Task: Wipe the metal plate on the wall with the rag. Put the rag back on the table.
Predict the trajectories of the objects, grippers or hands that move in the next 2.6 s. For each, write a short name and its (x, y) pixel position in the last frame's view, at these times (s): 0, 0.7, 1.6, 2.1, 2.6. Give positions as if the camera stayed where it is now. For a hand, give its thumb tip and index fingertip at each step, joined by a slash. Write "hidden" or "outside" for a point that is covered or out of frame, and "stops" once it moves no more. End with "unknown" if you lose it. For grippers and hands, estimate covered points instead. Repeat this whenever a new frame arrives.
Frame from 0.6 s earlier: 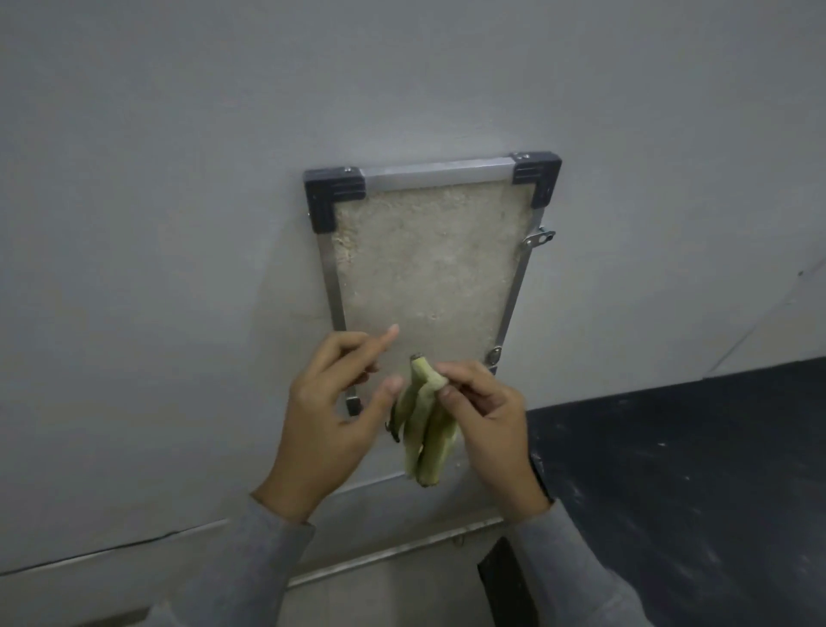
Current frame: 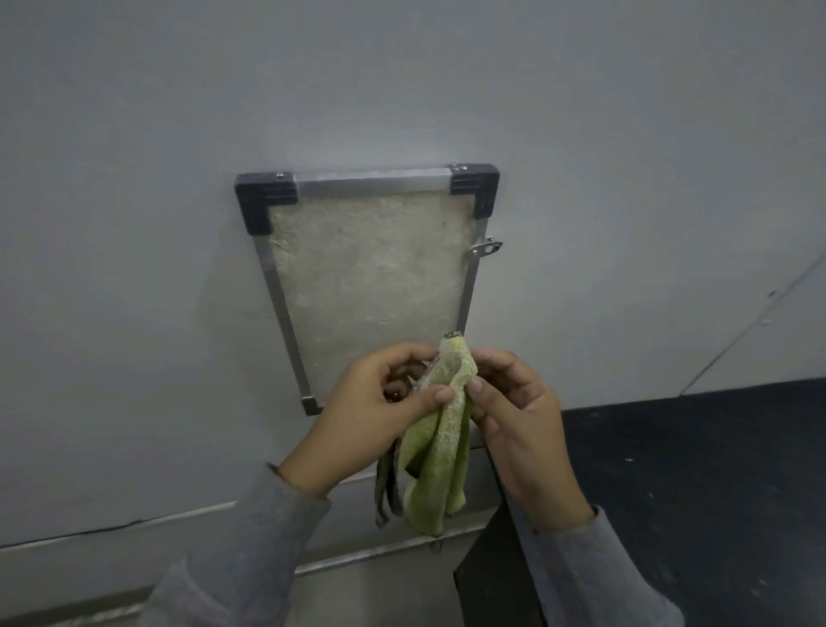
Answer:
yellow-green rag: (432, 440) (510, 424) (578, 532) (577, 515) (568, 509)
left hand: (454, 390)/(454, 362) (548, 334)/(538, 344) (573, 428)/(566, 427) (598, 494)/(594, 440) (572, 537)/(564, 451)
right hand: (464, 378)/(460, 353) (505, 491)/(505, 489) (636, 558)/(651, 572) (616, 550)/(634, 508) (576, 504)/(591, 459)

